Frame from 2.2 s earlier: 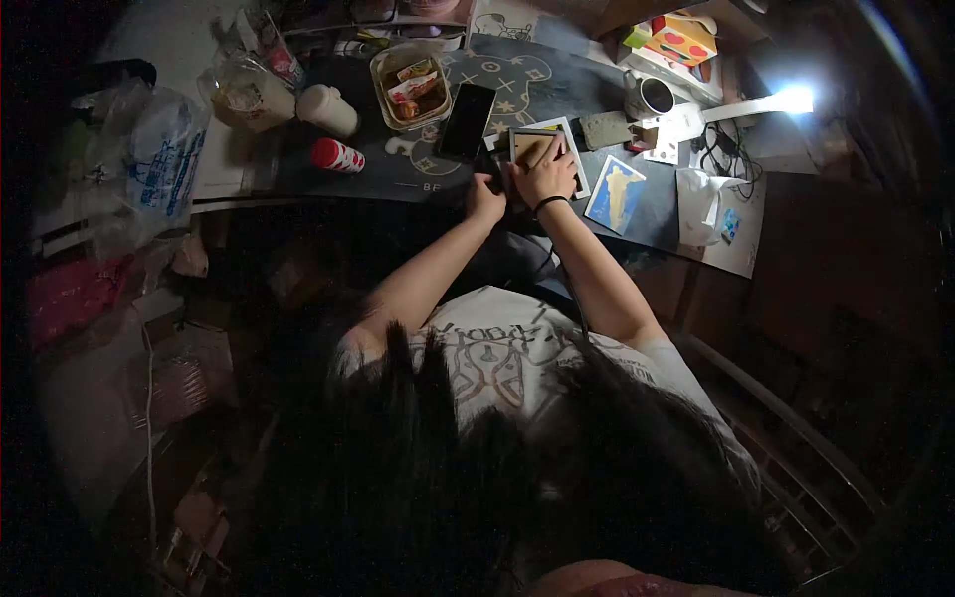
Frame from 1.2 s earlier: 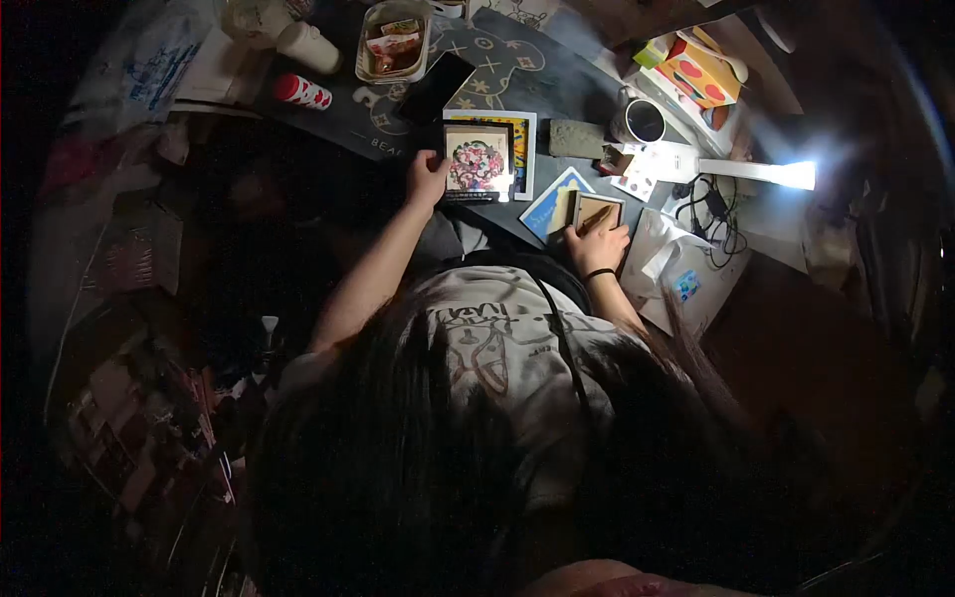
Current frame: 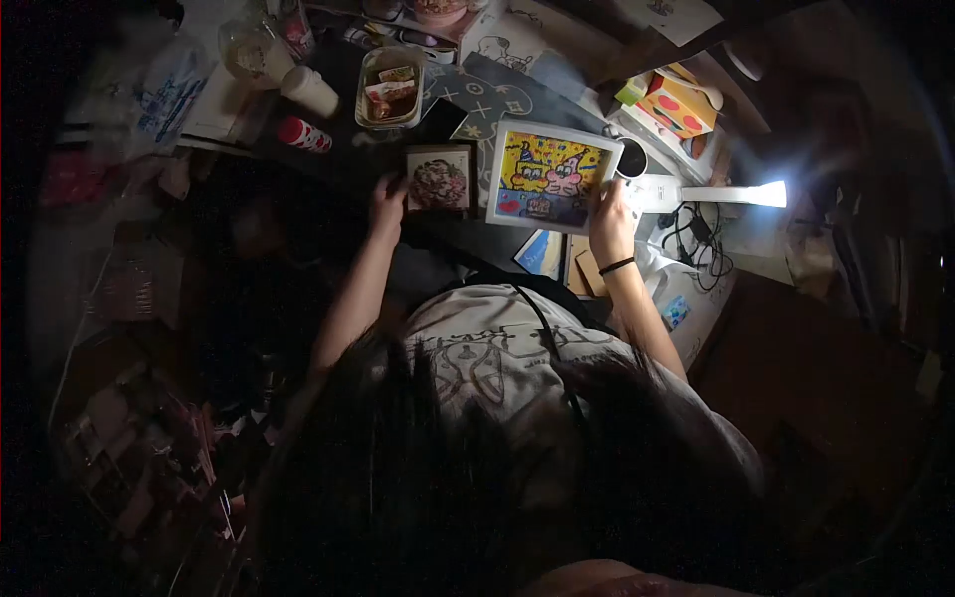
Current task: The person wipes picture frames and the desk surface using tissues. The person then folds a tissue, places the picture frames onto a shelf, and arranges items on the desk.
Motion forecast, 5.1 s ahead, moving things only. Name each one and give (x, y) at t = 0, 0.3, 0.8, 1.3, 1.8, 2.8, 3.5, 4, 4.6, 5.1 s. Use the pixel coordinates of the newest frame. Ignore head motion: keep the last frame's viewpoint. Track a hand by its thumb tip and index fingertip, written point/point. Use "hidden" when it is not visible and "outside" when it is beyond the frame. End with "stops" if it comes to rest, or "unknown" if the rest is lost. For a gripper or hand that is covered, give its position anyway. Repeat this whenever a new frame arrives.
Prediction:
black frame with floral picture: (440, 181) (488, 188) (485, 171) (485, 171) (485, 171) (485, 171) (485, 171) (485, 171) (485, 183) (481, 182)
white frame with SpongeBob picture: (552, 179) (558, 168) (532, 207) (495, 208) (564, 53) (537, 26) stops
left hand: (409, 175)/(396, 171) (457, 182)/(449, 178) (447, 169)/(446, 172) (448, 145)/(460, 156) (431, 147)/(458, 159) (440, 206)/(446, 205) (442, 206)/(441, 205) (452, 201)/(439, 190) (452, 189)/(442, 188) (442, 174)/(448, 175)
right hand: (597, 197)/(607, 189) (587, 187)/(603, 171) (566, 194)/(572, 172) (535, 208)/(546, 184) (587, 85)/(607, 85) (557, 42)/(566, 39) (543, 53)/(555, 60) (558, 98)/(564, 97) (521, 198)/(520, 193) (510, 206)/(512, 199)

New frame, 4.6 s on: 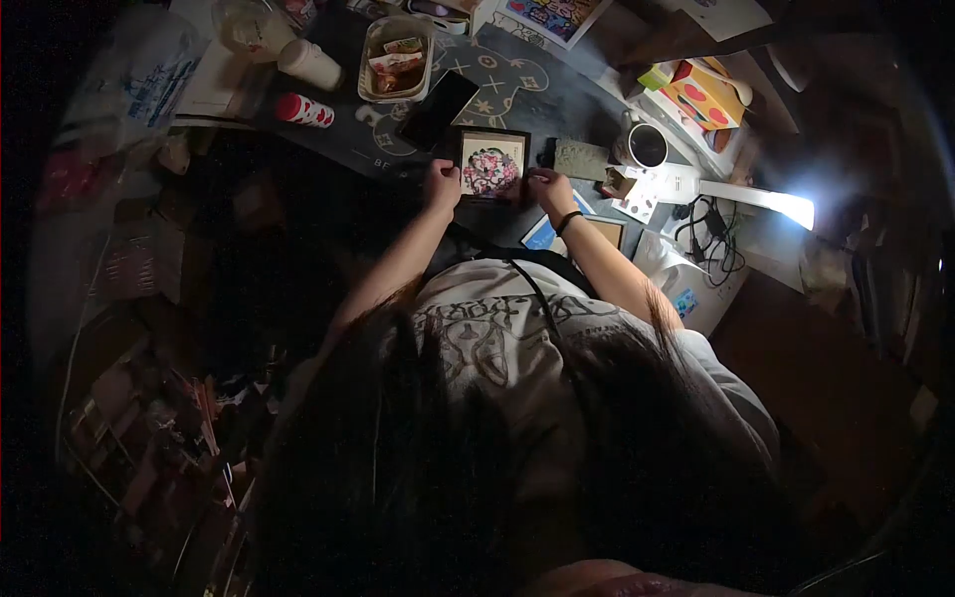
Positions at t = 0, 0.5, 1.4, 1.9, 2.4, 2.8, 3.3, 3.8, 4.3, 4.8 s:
black frame with floral picture: (491, 167) (484, 172) (492, 147) (501, 139) (528, 150) (605, 81) (613, 46) (604, 32) stops
left hand: (458, 166)/(448, 165) (446, 153)/(454, 154) (470, 136)/(493, 139) (473, 143)/(482, 145) (489, 133)/(505, 137) (479, 110)/(480, 97) (457, 157)/(461, 147) (453, 173)/(457, 163) (449, 177)/(456, 171) (444, 183)/(450, 175)
right hand: (531, 179)/(530, 174) (518, 191)/(521, 182) (528, 167)/(527, 159) (548, 152)/(536, 161) (555, 142)/(530, 143) (610, 101)/(607, 101) (614, 55)/(614, 55) (617, 40)/(613, 43) (616, 31)/(614, 40) (610, 37)/(612, 44)

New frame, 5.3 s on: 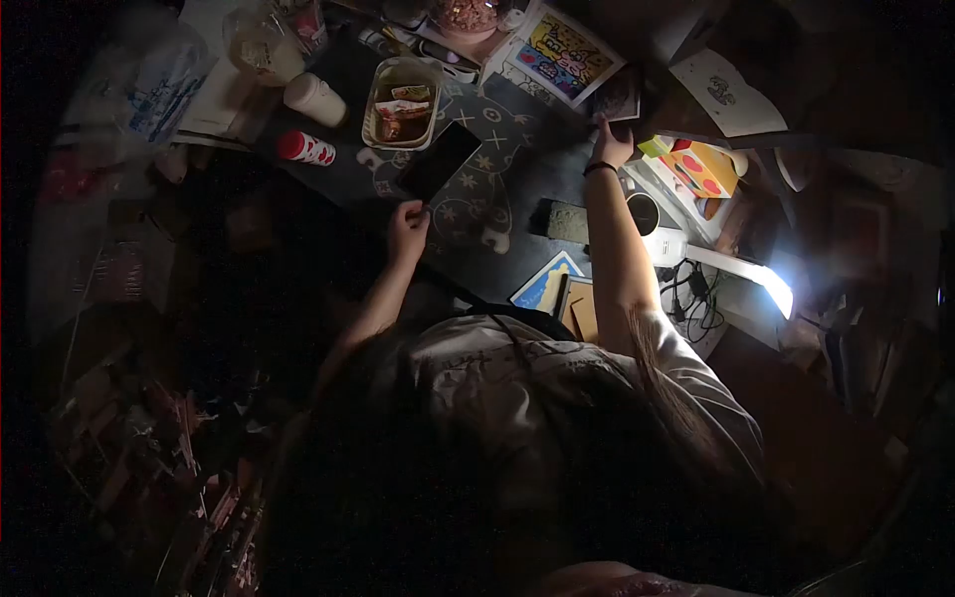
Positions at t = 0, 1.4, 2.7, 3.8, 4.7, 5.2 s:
black frame with floral picture: (616, 96) (585, 96) (585, 96) hidden hidden hidden
black smartphone: (437, 161) (457, 182) (513, 254) stops
left hand: (427, 212)/(419, 204) (387, 229)/(377, 209) (309, 132)/(267, 92) (326, 156)/(313, 132) stops
right hand: (601, 113)/(617, 113) (430, 186)/(490, 179) (393, 158)/(405, 131) (447, 316)/(470, 320) (467, 414)/(466, 403) (363, 386)/(365, 379)

